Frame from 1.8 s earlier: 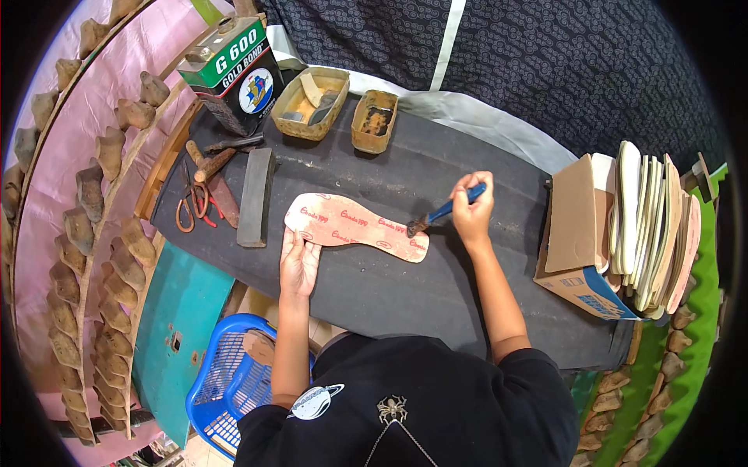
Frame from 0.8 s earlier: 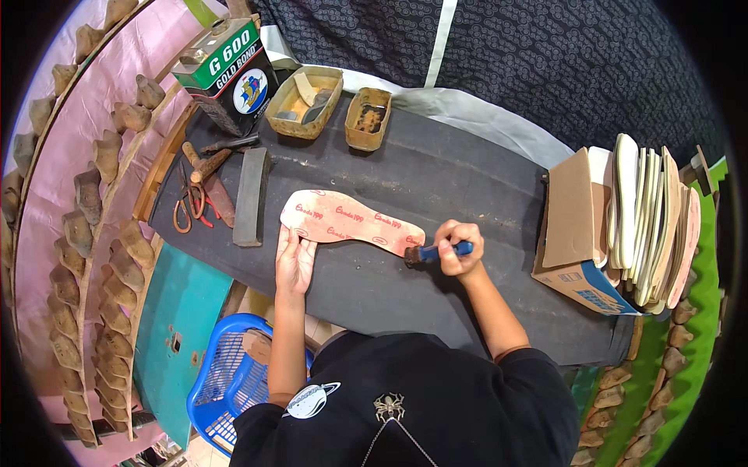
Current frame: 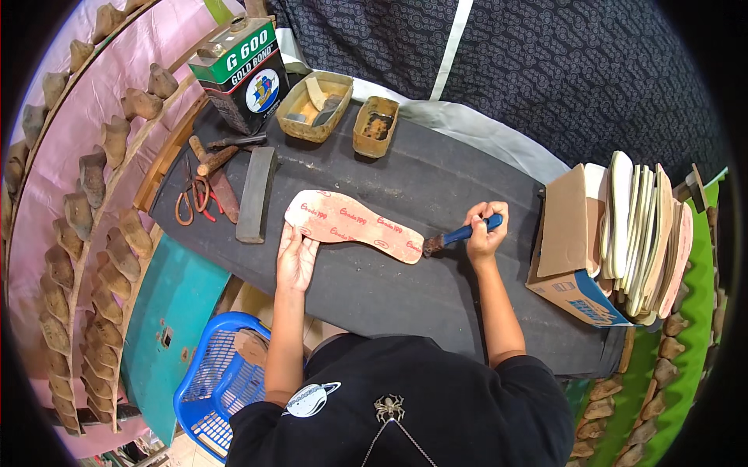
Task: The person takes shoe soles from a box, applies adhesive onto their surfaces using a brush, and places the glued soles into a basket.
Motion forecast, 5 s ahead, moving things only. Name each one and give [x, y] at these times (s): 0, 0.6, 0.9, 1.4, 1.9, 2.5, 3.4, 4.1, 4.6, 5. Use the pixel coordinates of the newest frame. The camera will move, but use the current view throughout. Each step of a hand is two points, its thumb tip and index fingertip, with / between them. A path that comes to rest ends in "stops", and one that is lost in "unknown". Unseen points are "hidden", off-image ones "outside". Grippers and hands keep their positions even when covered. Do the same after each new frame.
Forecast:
pink insole with red lettering: [353, 224] [353, 222] [353, 219] [339, 230] [318, 293] [261, 379] [262, 351] [265, 350] [249, 347] [249, 347]
blue-handled glue brush: [462, 233] [454, 178] [405, 118] [392, 121] stops
left hand: [298, 228]/[297, 210] [298, 226]/[298, 209] [298, 226]/[297, 207] [280, 242]/[280, 221] [259, 319]/[251, 292] [221, 392]/[214, 374] [240, 345]/[240, 339] [244, 345]/[245, 342] [256, 343]/[250, 329] [312, 322]/[311, 304]
right hand: [475, 215]/[485, 214] [486, 168]/[490, 171] [420, 114]/[422, 112] [393, 119]/[402, 113] [411, 140]/[416, 128] [238, 332]/[238, 339] [292, 357]/[278, 343] [298, 375]/[283, 356] [290, 364]/[276, 347] [359, 338]/[352, 316]

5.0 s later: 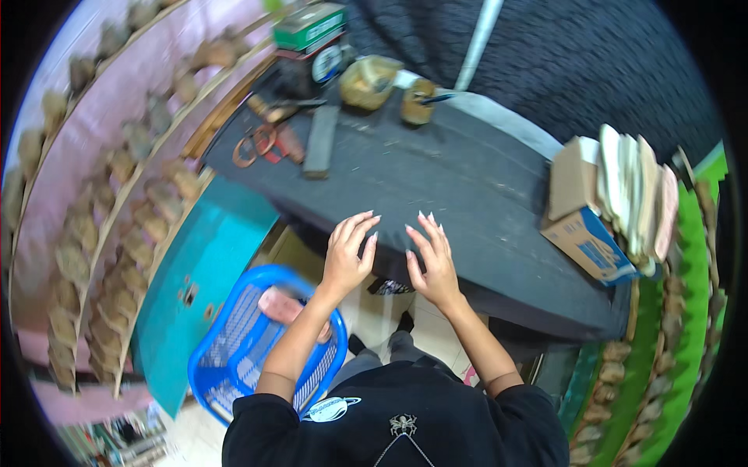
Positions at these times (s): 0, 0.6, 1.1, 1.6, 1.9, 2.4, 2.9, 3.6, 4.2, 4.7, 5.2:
blue-handled glue brush: [434, 99] [434, 99] [434, 99] [434, 99] [434, 99] [434, 99] [434, 99] [434, 98] [446, 95] [452, 124] [418, 143]
tan insole: [645, 190] [645, 190] [644, 185] [647, 185] [640, 171] [454, 149] [423, 173] [421, 174] [421, 174] [423, 174] [415, 165]
right hand: [414, 255]/[412, 229] [617, 242]/[631, 233] [630, 220]/[648, 218] [633, 217]/[654, 214] [624, 215]/[649, 212] [492, 198]/[504, 167] [466, 173]/[467, 144] [432, 102]/[435, 98] [459, 96]/[458, 96] [475, 123]/[469, 123] [420, 158]/[424, 148]

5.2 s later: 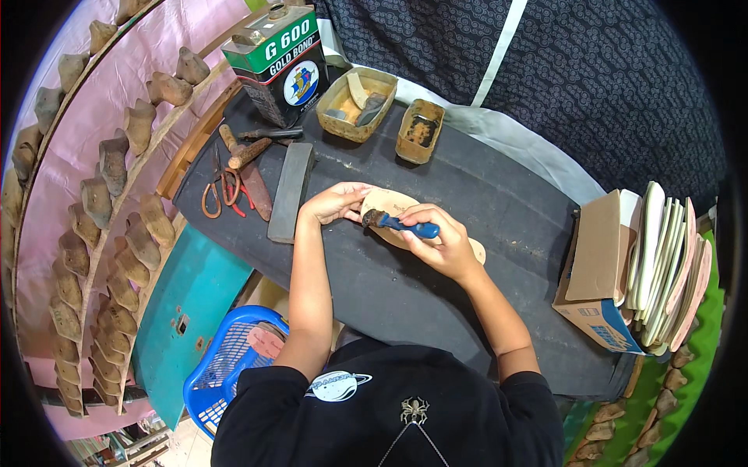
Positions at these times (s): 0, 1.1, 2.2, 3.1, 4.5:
blue-handled glue brush: [401, 224] [403, 237] [412, 227] [444, 238] [454, 242]
right hand: [407, 235]/[413, 224] [407, 250]/[413, 238] [422, 240]/[424, 228] [445, 236]/[451, 235] [450, 233]/[463, 236]

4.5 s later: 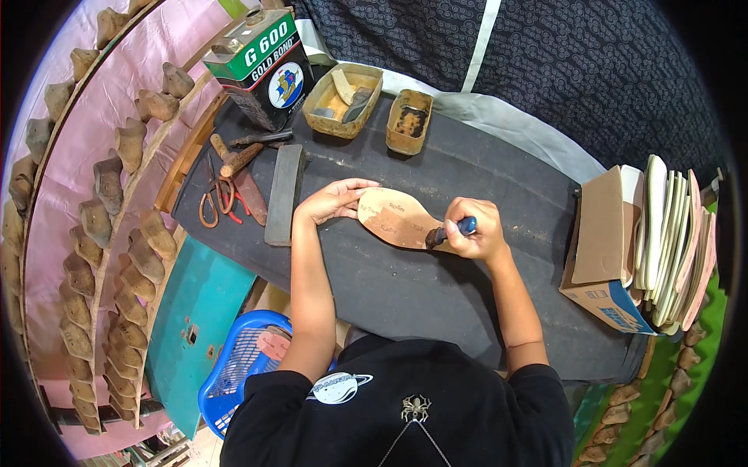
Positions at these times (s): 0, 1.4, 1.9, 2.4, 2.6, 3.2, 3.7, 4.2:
blue-handled glue brush: [450, 232] [454, 202] [462, 215] [457, 212] [461, 206] [461, 196] [466, 202] [462, 202]
right hand: [447, 223]/[460, 225] [462, 194]/[465, 192] [460, 200]/[467, 203] [458, 197]/[463, 200] [467, 190]/[470, 194] [472, 183]/[471, 185] stops

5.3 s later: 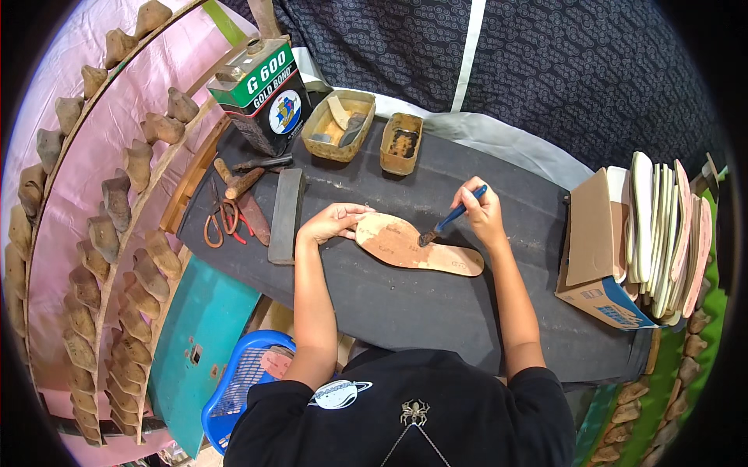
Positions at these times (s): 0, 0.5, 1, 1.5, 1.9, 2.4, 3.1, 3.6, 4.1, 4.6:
blue-handled glue brush: [452, 215] [429, 138] [417, 135] [450, 159] [434, 238] [442, 248] [437, 234] [442, 233] [457, 227] [468, 226]
tan insole: [415, 246] [409, 238] [402, 228] [396, 219] stops
left hand: [365, 216]/[373, 213] [359, 204]/[366, 198] [351, 193]/[359, 188] [344, 188]/[348, 182] stops
right hand: [462, 190]/[462, 197] [444, 135]/[442, 133] [420, 129]/[425, 130] [479, 152]/[474, 150] [445, 243]/[450, 237] [448, 250]/[456, 244] [448, 237]/[453, 229] [454, 233]/[458, 228] [473, 221]/[475, 223] [483, 213]/[482, 216]

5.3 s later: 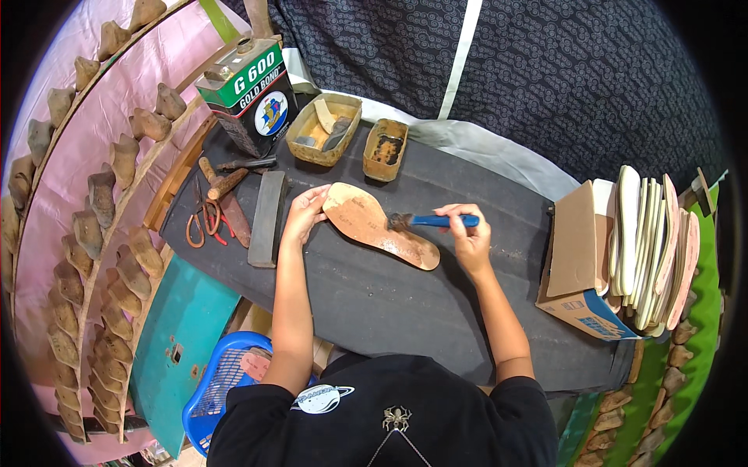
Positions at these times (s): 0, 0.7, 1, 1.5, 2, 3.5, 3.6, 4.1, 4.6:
blue-handled glue brush: [434, 221] [442, 225] [469, 234] [458, 217] [400, 148] [453, 253] [442, 247] [445, 259] [437, 264]
tan insole: [378, 226] [378, 227] [378, 226] [376, 226] [367, 218] [363, 213] stops
left hand: [326, 193]/[332, 188] [325, 193]/[331, 189] [325, 192]/[331, 188] [323, 192]/[329, 188] [310, 190]/[316, 181] [308, 187]/[310, 177] stops
right hand: [452, 215]/[451, 215] [461, 212]/[459, 217] [482, 212]/[479, 221] [481, 190]/[477, 199] [403, 144]/[408, 141] [460, 246]/[463, 246] [455, 247]/[459, 244] [451, 257]/[456, 255] [444, 266]/[449, 261]

